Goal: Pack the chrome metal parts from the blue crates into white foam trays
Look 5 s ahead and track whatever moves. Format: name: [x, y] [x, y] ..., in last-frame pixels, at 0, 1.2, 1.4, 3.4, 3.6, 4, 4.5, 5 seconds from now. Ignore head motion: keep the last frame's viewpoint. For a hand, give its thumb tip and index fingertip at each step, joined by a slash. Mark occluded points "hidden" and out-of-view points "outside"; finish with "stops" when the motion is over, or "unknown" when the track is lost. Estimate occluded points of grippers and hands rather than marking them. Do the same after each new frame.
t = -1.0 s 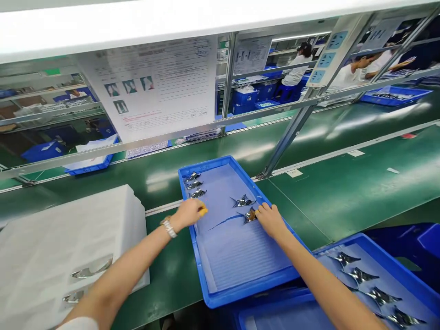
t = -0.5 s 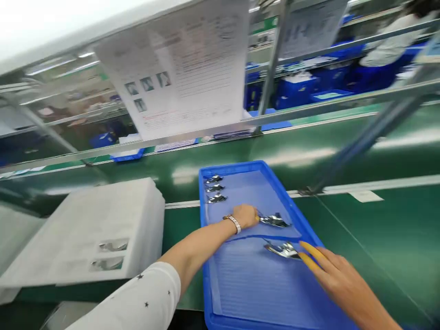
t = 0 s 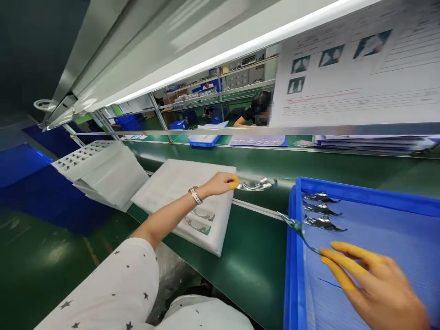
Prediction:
chrome metal part: hidden [202, 204] [201, 203] [215, 236] stops
chrome metal part: [258, 185] [183, 184] [186, 186] [221, 222] stops
white foam tray: [187, 197] [187, 197] [187, 197] [201, 201] [196, 205] [186, 217] stops
left hand: [234, 186]/[235, 190] [174, 188]/[174, 192] [174, 189]/[173, 192] [156, 205]/[161, 210] unknown

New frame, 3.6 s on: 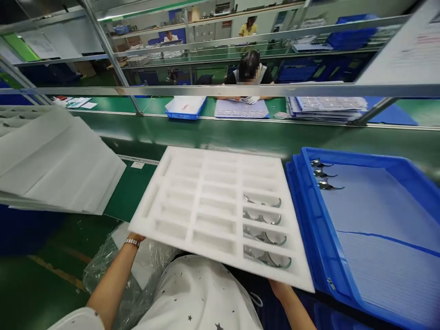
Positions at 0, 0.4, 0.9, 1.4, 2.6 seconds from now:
white foam tray: [207, 190] [202, 207] [218, 213] stops
chrome metal part: [320, 164] [320, 164] [320, 164] [320, 164] [328, 173]

